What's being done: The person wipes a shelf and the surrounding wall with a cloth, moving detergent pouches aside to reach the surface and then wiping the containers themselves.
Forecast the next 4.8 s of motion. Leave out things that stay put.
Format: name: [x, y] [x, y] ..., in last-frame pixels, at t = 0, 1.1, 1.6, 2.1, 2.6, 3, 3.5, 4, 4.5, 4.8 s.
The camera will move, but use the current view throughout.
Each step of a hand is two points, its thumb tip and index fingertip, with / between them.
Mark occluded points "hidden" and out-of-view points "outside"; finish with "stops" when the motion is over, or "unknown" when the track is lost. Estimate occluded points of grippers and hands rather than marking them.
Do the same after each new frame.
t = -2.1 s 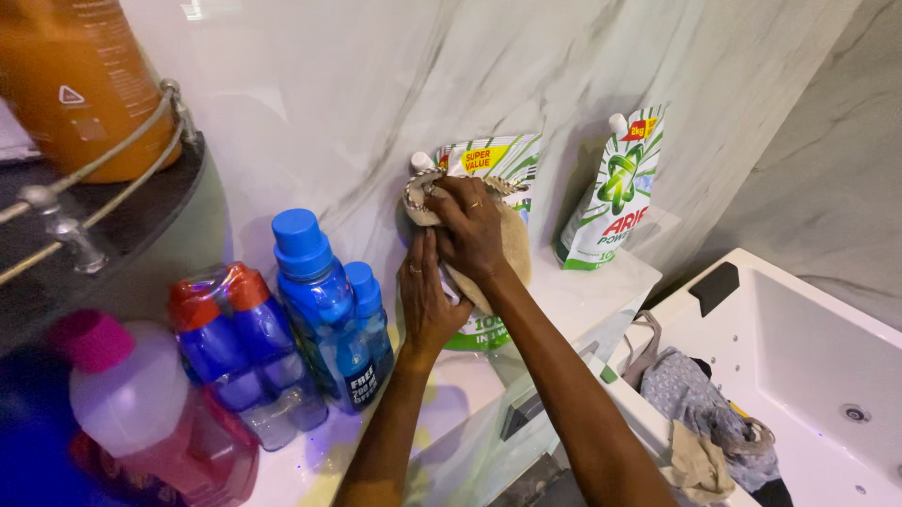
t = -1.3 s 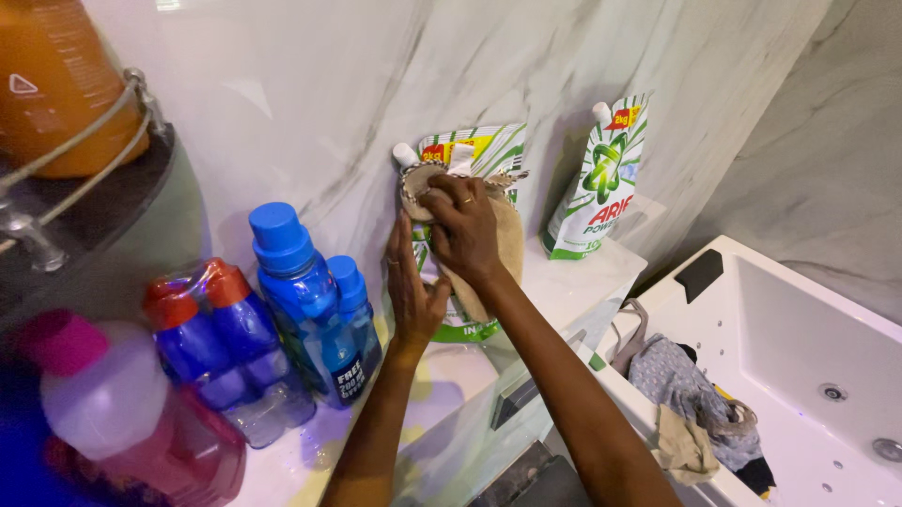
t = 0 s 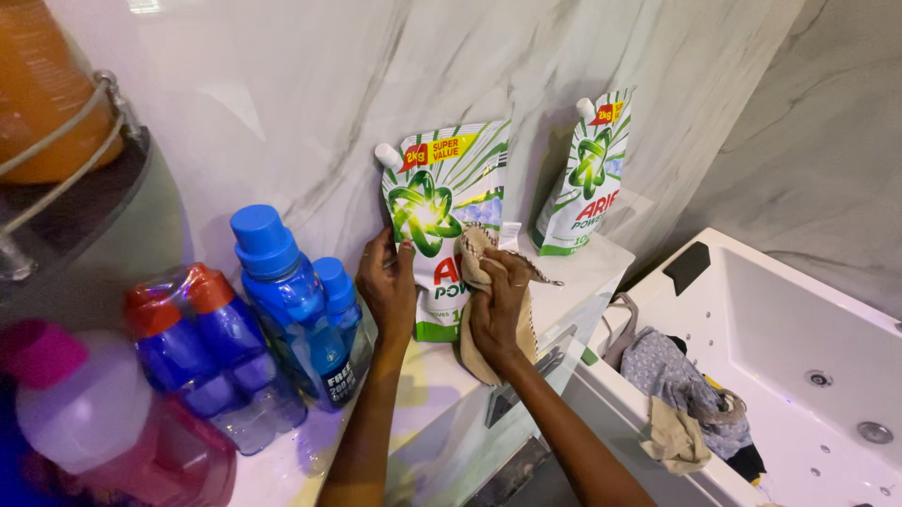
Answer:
beige cloth with striped edging: [496, 293] [493, 293] [491, 298] [507, 306] [509, 309] [511, 309] [512, 314] [519, 305] [546, 191] [456, 234]
left hand: [406, 246]/[394, 229] [395, 241]/[401, 247] [397, 242]/[400, 252] [398, 242]/[403, 250] [401, 240]/[401, 238] [404, 242]/[403, 235] [392, 240]/[397, 239] [403, 241]/[405, 240] [401, 245]/[406, 241] [400, 252]/[395, 237]
right hand: [486, 291]/[481, 264] [429, 309]/[425, 282] [446, 313]/[449, 285] [476, 292]/[488, 271] [513, 266]/[516, 262] [522, 264]/[514, 278] [525, 271]/[523, 294] [550, 267]/[530, 281] [567, 179]/[557, 160] [397, 253]/[405, 200]

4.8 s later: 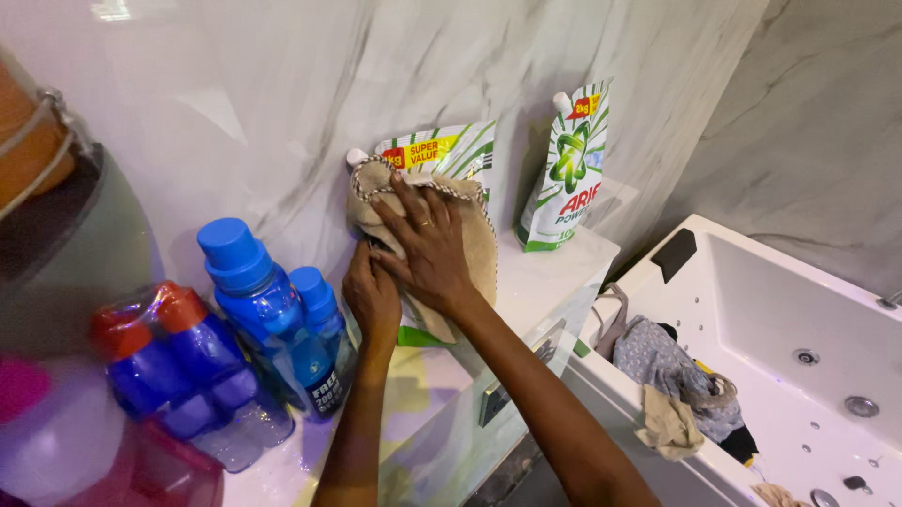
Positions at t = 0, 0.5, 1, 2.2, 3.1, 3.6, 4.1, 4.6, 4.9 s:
beige cloth with striped edging: [430, 232] [445, 234] [490, 268] [470, 302] [482, 332] [518, 303] [493, 306] [533, 292] [533, 288]
right hand: [371, 255]/[374, 200] [433, 227]/[432, 196] [485, 236]/[495, 223] [419, 339]/[415, 318] [492, 354]/[472, 346] [535, 294]/[522, 272] [483, 299]/[485, 265] [489, 263]/[486, 242] [492, 258]/[484, 239]

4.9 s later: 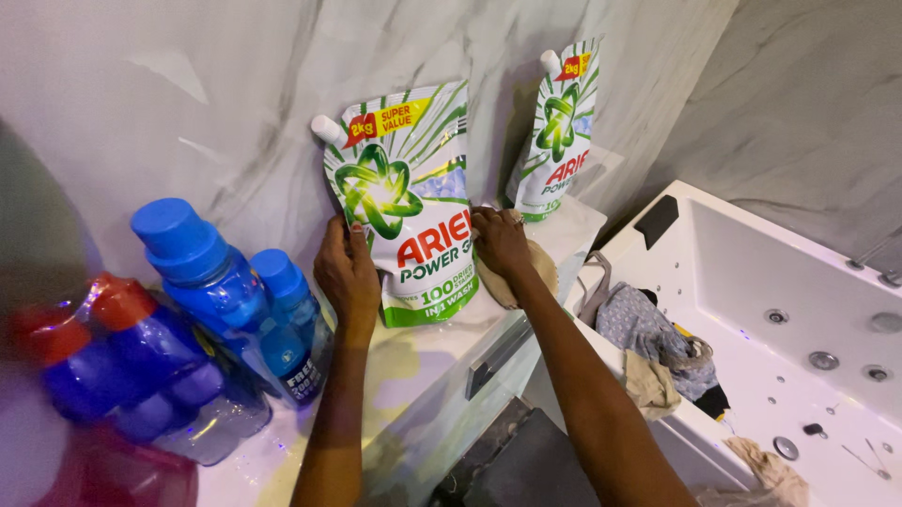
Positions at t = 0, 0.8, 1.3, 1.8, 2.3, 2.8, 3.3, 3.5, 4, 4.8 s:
beige cloth with striped edging: [521, 268] [545, 259] [574, 242] [523, 283] [504, 345] [473, 364] [416, 375] [421, 411] [502, 320] [494, 301]
right hand: [479, 237]/[470, 217] [547, 240]/[546, 233] [564, 221]/[579, 214] [512, 273]/[522, 248] [483, 355]/[478, 320] [442, 374]/[430, 361] [413, 429]/[380, 415] [456, 427]/[430, 439] [539, 337]/[501, 328] [496, 326]/[474, 297]

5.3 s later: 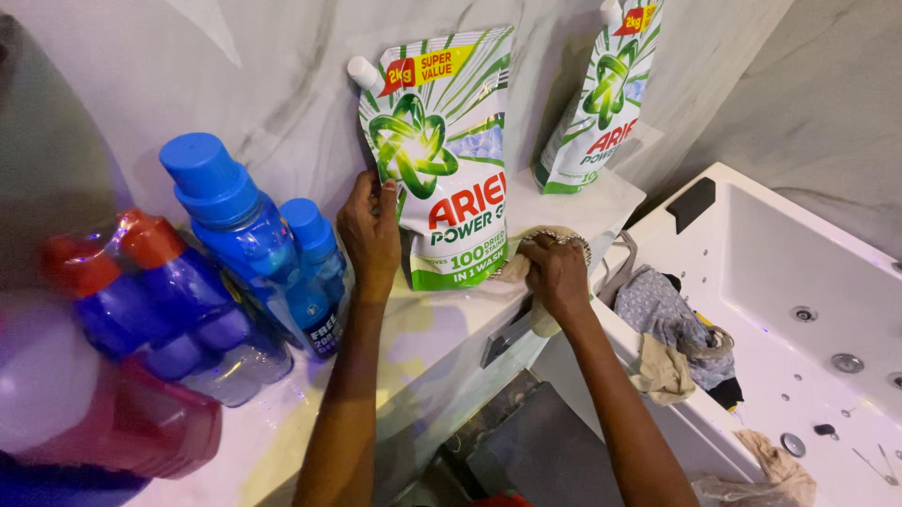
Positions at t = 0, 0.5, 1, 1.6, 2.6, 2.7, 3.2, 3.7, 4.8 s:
beige cloth with striped edging: [544, 265] [569, 223] [557, 243] [489, 370] [398, 314] [395, 312] [418, 367] [354, 400] [433, 331]
left hand: [391, 180]/[388, 173] [393, 179]/[391, 176] [391, 183]/[388, 179] [395, 202]/[392, 187] [437, 373]/[398, 332] [437, 363]/[402, 325] [396, 402]/[398, 379] [306, 396]/[309, 377] [463, 348]/[436, 318]
right hand: [535, 263]/[519, 251] [566, 214]/[566, 197] [541, 259]/[542, 231] [482, 339]/[474, 322] [392, 296]/[373, 271] [394, 290]/[369, 272] [389, 298]/[396, 289] [394, 343]/[377, 322] [479, 330]/[479, 297]

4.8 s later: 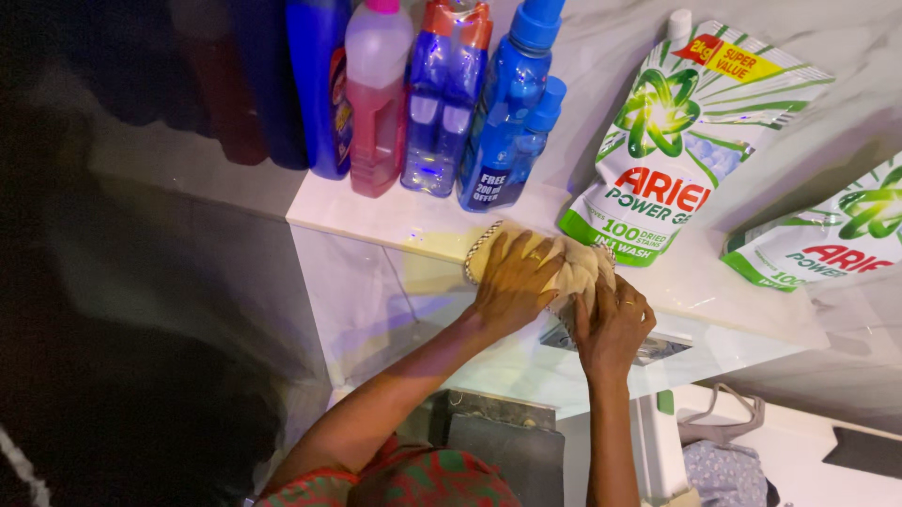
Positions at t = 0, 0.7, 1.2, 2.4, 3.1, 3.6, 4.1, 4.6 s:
beige cloth with striped edging: [547, 265] [472, 244] [381, 232] [368, 256] [431, 281] [542, 305] [623, 319] [547, 255]
left hand: [555, 294]/[562, 253] [473, 253]/[466, 218] [375, 236]/[359, 199] [356, 277]/[331, 251] [419, 297]/[402, 265] [512, 318]/[533, 302] [545, 320]/[579, 312] [532, 254]/[538, 228]
right hand: [576, 298]/[599, 278] [505, 277]/[530, 244] [422, 268]/[438, 222] [409, 276]/[397, 256] [485, 308]/[476, 295] [585, 336]/[595, 308] [680, 356]/[698, 327] [584, 299]/[608, 273]

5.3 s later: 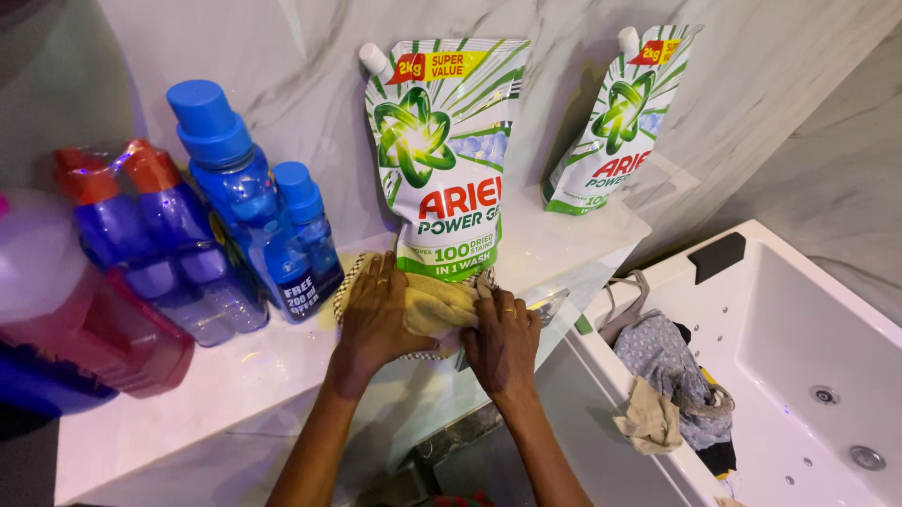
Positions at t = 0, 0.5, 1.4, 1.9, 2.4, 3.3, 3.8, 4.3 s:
beige cloth with striped edging: [426, 306] [420, 304] [466, 297] [505, 279] [512, 263] [535, 241] [555, 255] [577, 241]
left hand: [437, 343]/[399, 251] [436, 341]/[401, 277] [466, 347]/[454, 298] [517, 332]/[494, 282] [528, 324]/[514, 266] [524, 288]/[532, 251] [540, 296]/[553, 267] [565, 273]/[569, 237]
right hand: [467, 334]/[478, 299] [464, 334]/[476, 297] [506, 305]/[505, 272] [535, 270]/[526, 246] [507, 251]/[521, 226] [508, 226]/[510, 206] [558, 241]/[582, 225] [584, 229]/[608, 217]

